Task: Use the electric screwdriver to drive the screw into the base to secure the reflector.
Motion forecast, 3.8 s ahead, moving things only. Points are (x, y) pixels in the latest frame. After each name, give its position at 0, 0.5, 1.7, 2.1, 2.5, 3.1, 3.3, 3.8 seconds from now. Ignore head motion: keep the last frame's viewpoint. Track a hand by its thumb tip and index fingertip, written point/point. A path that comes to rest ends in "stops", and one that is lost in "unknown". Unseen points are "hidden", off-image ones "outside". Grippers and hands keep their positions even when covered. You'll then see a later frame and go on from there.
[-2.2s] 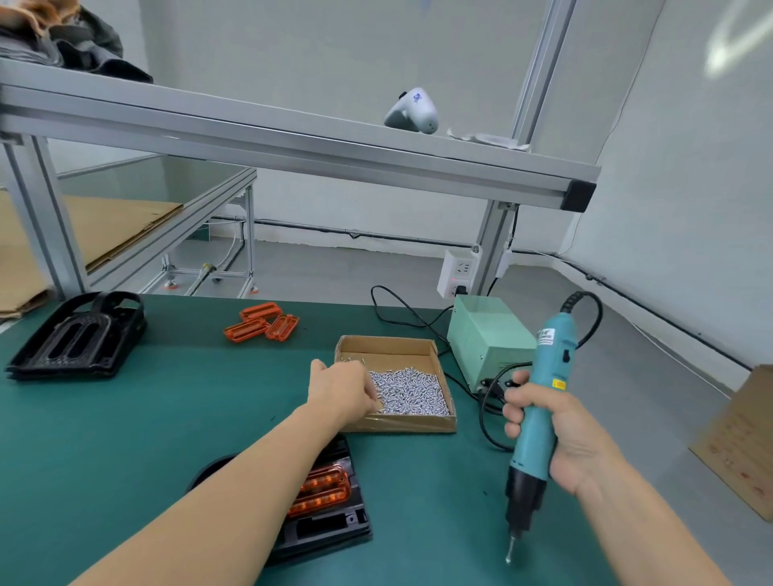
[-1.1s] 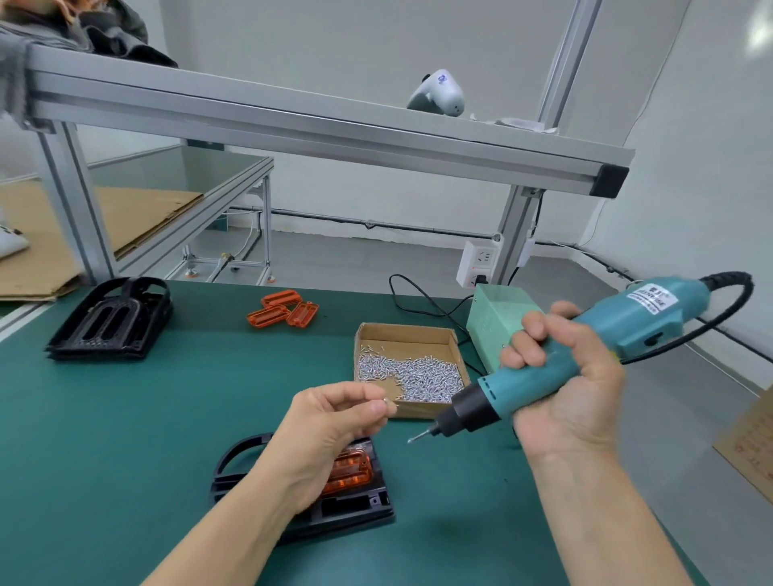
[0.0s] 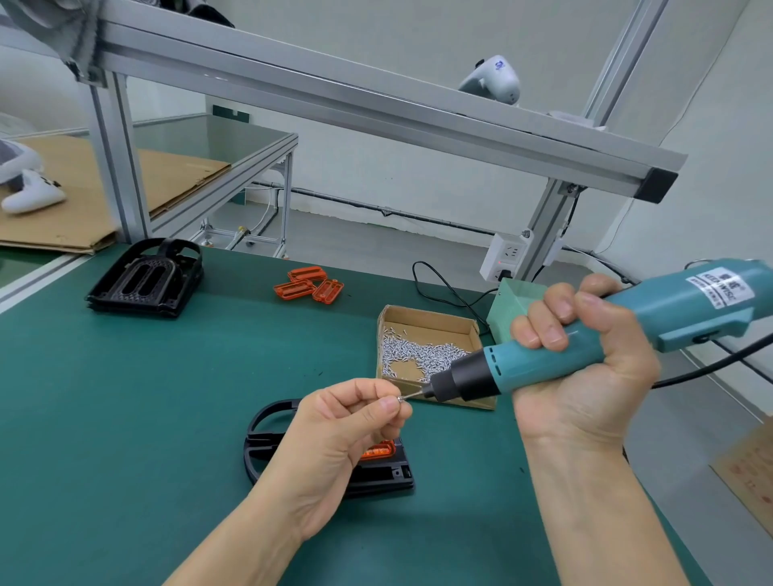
teal electric screwdriver: (604, 332) (585, 351) (475, 326) (430, 315) (446, 316) (466, 327) (463, 328) (583, 330)
small silver screw: (403, 398) (398, 403) (383, 430) (382, 427) (383, 429) hidden hidden hidden
left hand: (399, 409)/(404, 403) (397, 411)/(401, 407) (369, 487)/(395, 441) (369, 485)/(396, 441) (370, 486)/(395, 441) (368, 487)/(394, 445) (366, 490)/(394, 448) (386, 382)/(392, 384)
right hand: (568, 304)/(589, 298) (550, 325)/(572, 322) (427, 329)/(444, 316) (390, 332)/(395, 315) (394, 323)/(413, 324) (421, 337)/(432, 320) (420, 339)/(429, 321) (533, 311)/(559, 305)

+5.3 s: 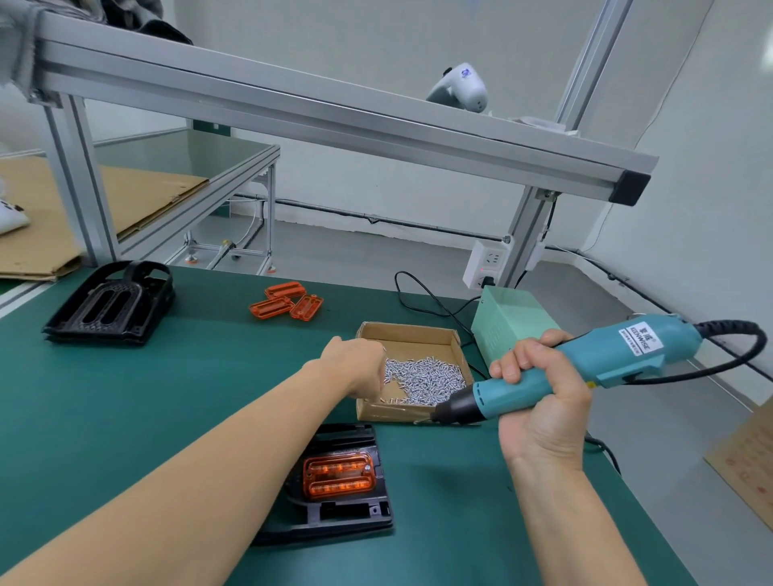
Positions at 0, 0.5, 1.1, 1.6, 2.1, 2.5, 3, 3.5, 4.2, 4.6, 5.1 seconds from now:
teal electric screwdriver: (570, 366) (572, 369) (565, 361) (529, 357) (521, 359) (512, 369) (493, 378) (406, 365) (331, 356) (259, 349) (247, 352)
small silver screw: hidden hidden (369, 385) (354, 414) (348, 422) (350, 433) (347, 434) (310, 465) (290, 479) (279, 483) hidden
left hand: (372, 387)/(379, 391) (382, 374)/(390, 382) (363, 394)/(370, 382) (347, 431)/(336, 411) (345, 438)/(335, 418) (347, 442)/(339, 427) (342, 436)/(334, 424) (293, 557)/(293, 407) (299, 548)/(295, 405) (299, 544)/(295, 406) (300, 543)/(295, 415)
right hand: (520, 351)/(544, 346) (518, 353)/(545, 349) (528, 335)/(551, 331) (511, 322)/(534, 315) (499, 324)/(522, 317) (490, 333)/(510, 328) (472, 343)/(491, 338) (394, 349)/(410, 336) (327, 360)/(344, 341) (276, 365)/(282, 345) (260, 371)/(260, 356)

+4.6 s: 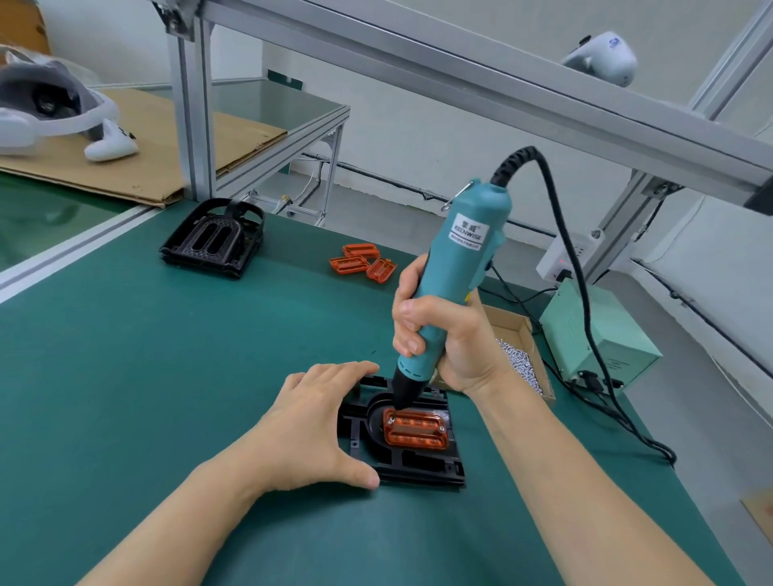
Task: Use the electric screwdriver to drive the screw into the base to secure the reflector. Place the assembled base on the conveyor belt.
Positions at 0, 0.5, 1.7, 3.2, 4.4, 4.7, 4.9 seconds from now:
teal electric screwdriver: (447, 290) (430, 291) (611, 317) (603, 456) (629, 490) stops
black base with orange reflector: (391, 433) (393, 432) (392, 431) (395, 432) (371, 430) (356, 411) (319, 384)
left hand: (385, 480)/(387, 358) (386, 479)/(386, 367) (378, 482)/(374, 363) (378, 486)/(376, 366) (353, 412)/(310, 369) (359, 404)/(293, 341) (306, 386)/(258, 319)
right hand: (396, 315)/(406, 296) (378, 318)/(386, 303) (558, 278)/(572, 292) (550, 410)/(604, 412) (400, 411)/(400, 370) (383, 404)/(388, 360) (353, 378)/(361, 332)

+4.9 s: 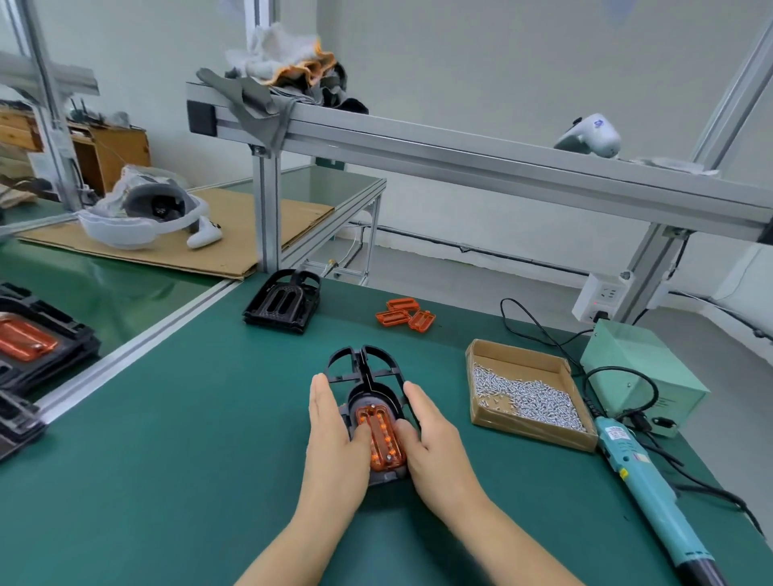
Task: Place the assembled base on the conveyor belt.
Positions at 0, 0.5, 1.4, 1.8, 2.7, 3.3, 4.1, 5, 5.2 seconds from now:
black base with orange reflector: (372, 417) (243, 378) outside (29, 310) (16, 333) stops
black plastic base: (284, 298) (284, 298) (284, 298) (284, 298) (284, 298) (284, 298) (297, 304) (319, 329) (319, 329)
black plastic base: hidden hidden hidden hidden hidden hidden (286, 309) (318, 333) (317, 333)
left hand: (362, 419)/(323, 363) (219, 381)/(171, 327) outside outside outside (183, 311)/(179, 283) (263, 314)/(269, 303) (281, 324)/(282, 335) (279, 324)/(279, 338)
right hand: (401, 413)/(405, 373) (269, 367)/(269, 330) (11, 313)/outside (49, 295)/(37, 260) (49, 310)/(59, 276) (243, 304)/(257, 283) (311, 318)/(321, 300) (412, 323)/(421, 311) (413, 325)/(418, 318)

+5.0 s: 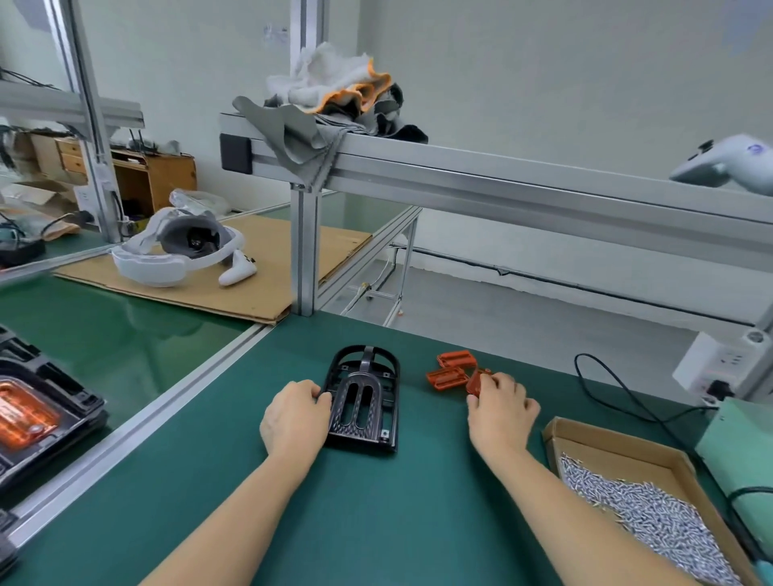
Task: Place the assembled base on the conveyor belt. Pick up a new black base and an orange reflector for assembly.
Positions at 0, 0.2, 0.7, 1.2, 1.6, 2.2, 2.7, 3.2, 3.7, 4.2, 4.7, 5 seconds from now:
black plastic base: (361, 396) (361, 396) (366, 379) (456, 428) (471, 493) (516, 534) outside outside outside outside outside outside
orange reflector: (478, 382) (478, 381) (486, 374) (557, 416) (548, 474) (642, 486) (552, 565) (483, 571) (484, 579) (475, 579) (478, 583) (489, 571)
left hand: (317, 392)/(318, 405) (315, 392)/(313, 409) (320, 367)/(321, 367) (415, 415)/(429, 370) (463, 439)/(484, 432) (585, 471)/(549, 487) (509, 496)/(514, 518) (451, 515)/(482, 522) (484, 573)/(491, 541) (438, 521)/(462, 527) (434, 509)/(454, 499) (432, 509)/(451, 500)
right hand: (474, 390)/(483, 373) (473, 390)/(478, 380) (487, 382)/(483, 376) (567, 430)/(561, 422) (587, 497)/(567, 481) (693, 517)/(678, 508) (612, 577)/(585, 563) outside/(518, 577) outside/(507, 569) outside/(472, 580) outside/(467, 557) outside/(484, 563)

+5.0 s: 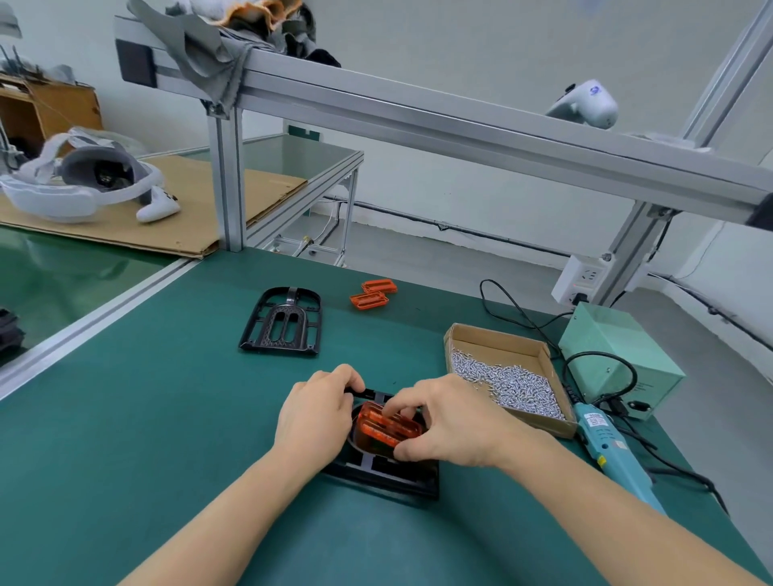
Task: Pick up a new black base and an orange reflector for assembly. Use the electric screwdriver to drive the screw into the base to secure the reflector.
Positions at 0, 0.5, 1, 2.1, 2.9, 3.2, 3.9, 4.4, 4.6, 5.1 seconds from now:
teal electric screwdriver: (626, 474) (626, 474) (626, 474) (626, 474) (626, 474) (641, 507) (676, 470) (728, 429) (723, 430) (719, 421)
black plastic base: (377, 447) (377, 451) (378, 454) (395, 452) (396, 455) (406, 454) stops
orange reflector: (389, 428) (394, 440) (397, 446) (414, 440) (413, 453) (422, 455) stops
left hand: (343, 386)/(359, 379) (350, 387)/(363, 379) (361, 398)/(366, 382) (373, 397)/(380, 388) (383, 402)/(388, 387) (404, 403)/(403, 393) (485, 390)/(485, 392) (484, 374)/(485, 384) (499, 393)/(505, 395) (505, 375)/(501, 383)
right hand: (391, 449)/(380, 415) (393, 452)/(386, 427) (401, 455)/(400, 410) (428, 455)/(425, 415) (440, 445)/(437, 407) (577, 441)/(601, 405) (629, 452)/(631, 432) (673, 406)/(697, 388) (667, 405)/(693, 391) (654, 396)/(687, 384)

